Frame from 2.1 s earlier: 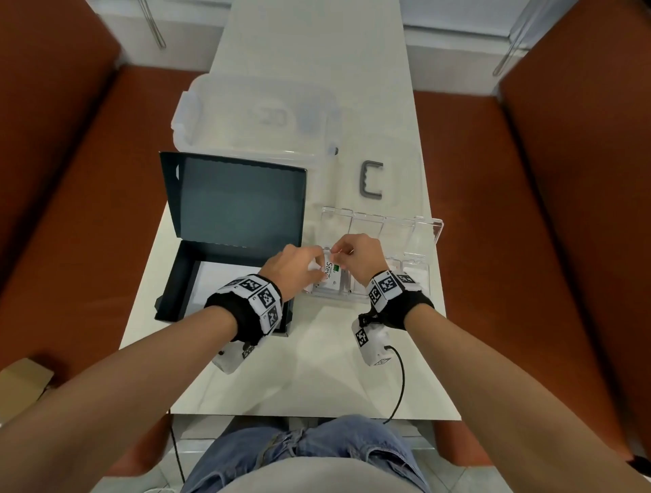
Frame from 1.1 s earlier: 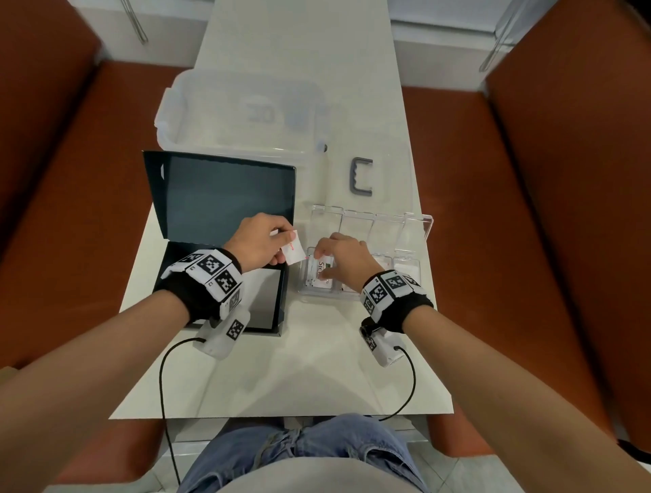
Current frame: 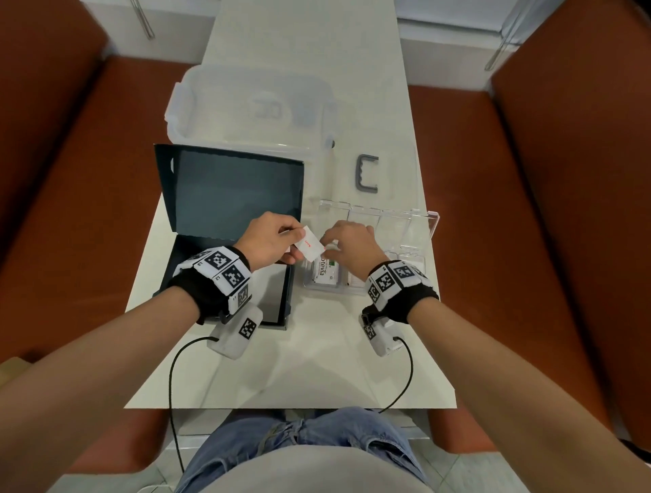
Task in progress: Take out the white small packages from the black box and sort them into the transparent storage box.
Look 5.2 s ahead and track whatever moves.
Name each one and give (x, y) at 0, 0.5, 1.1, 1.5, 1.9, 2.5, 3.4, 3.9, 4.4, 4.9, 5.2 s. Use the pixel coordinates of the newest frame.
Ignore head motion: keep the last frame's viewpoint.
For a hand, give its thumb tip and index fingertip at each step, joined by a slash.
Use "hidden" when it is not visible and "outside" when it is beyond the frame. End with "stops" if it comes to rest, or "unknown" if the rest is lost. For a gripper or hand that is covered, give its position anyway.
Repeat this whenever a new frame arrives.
white packet with orange print: (310, 244) (366, 244) (396, 261) (394, 267) (385, 278) (380, 270) stops
small white packet with dark print: hidden hidden hidden hidden hidden hidden (389, 225) (375, 243) (360, 260) (359, 270) (358, 272)
left hand: (301, 229)/(307, 237) (364, 223)/(359, 227) (396, 261)/(385, 257) (387, 270)/(385, 263) (374, 285)/(376, 276) (358, 234)/(368, 241) (390, 221)/(388, 216) (373, 244)/(367, 236) (359, 261)/(361, 259) (357, 259)/(359, 258) (360, 265)/(360, 262)
right hand: (324, 250)/(319, 245) (364, 235)/(363, 225) (409, 253)/(403, 250) (403, 257)/(401, 255) (399, 276)/(392, 273) (388, 283)/(383, 281) (396, 220)/(395, 221) (384, 239)/(385, 237) (395, 274)/(389, 272) (399, 272)/(392, 271) (404, 260)/(395, 258)

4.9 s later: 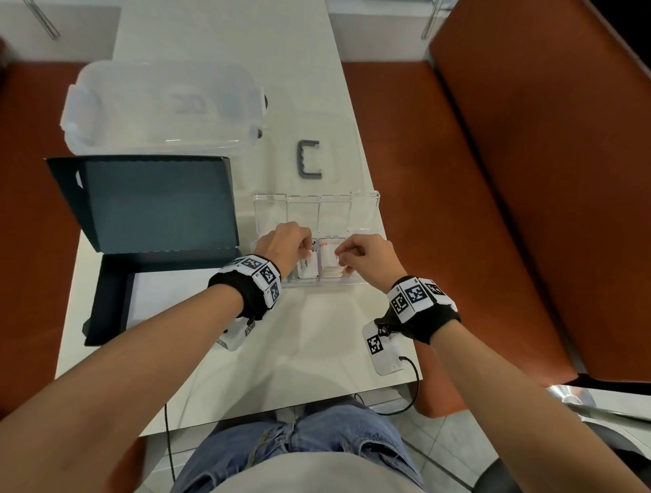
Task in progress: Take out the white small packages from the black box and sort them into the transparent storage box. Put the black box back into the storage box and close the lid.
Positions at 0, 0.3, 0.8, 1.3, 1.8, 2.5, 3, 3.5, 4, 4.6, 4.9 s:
black box with hinged lid: (160, 247) (160, 247) (160, 247) (160, 257) (146, 243) (179, 274) (172, 266) (110, 97) (166, 32) (161, 95) (184, 123)
left hand: (305, 251)/(307, 249) (310, 255)/(309, 252) (279, 196)/(278, 194) (59, 192)/(19, 162) (19, 187)/(39, 179) (118, 285)/(94, 269) (117, 273)/(116, 282) (15, 95)/(28, 106) (79, 103)/(61, 91) (87, 120)/(87, 132) (83, 122)/(88, 131)
right hand: (346, 257)/(339, 257) (349, 245)/(340, 244) (304, 205)/(296, 202) (212, 184)/(221, 167) (218, 177)/(213, 164) (232, 265)/(243, 249) (221, 267)/(237, 256) (190, 101)/(215, 73) (193, 11)/outside (184, 77)/(217, 71) (208, 116)/(234, 110)

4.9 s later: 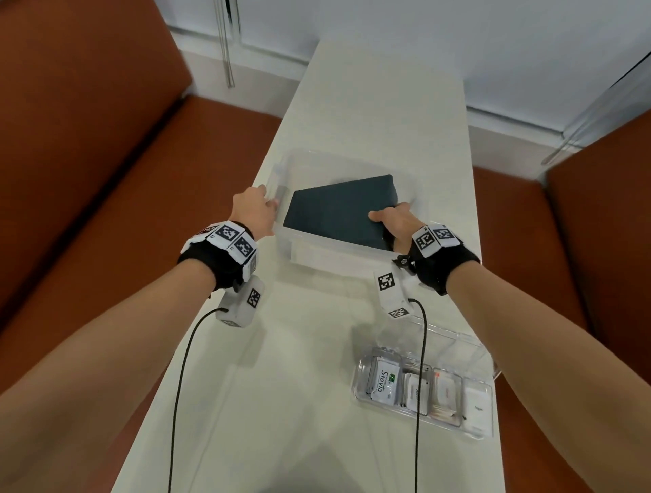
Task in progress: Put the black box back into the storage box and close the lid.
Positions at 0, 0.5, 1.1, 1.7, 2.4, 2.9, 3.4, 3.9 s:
clear lid with grey handle: (433, 278) (433, 278) (433, 278) (457, 269) (607, 201) (373, 143) (356, 194) (349, 197)
left hand: (271, 198)/(266, 202) (268, 198)/(264, 202) (450, 213)/(436, 191) (424, 242)/(408, 236) (478, 182)/(441, 162) (298, 127)/(294, 131) (284, 201)/(271, 220) (278, 207)/(259, 202)
right hand: (367, 215)/(386, 211) (374, 239)/(383, 235) (515, 264)/(516, 259) (475, 294)/(489, 302) outside (474, 168)/(466, 174) (425, 213)/(431, 210) (419, 213)/(436, 203)

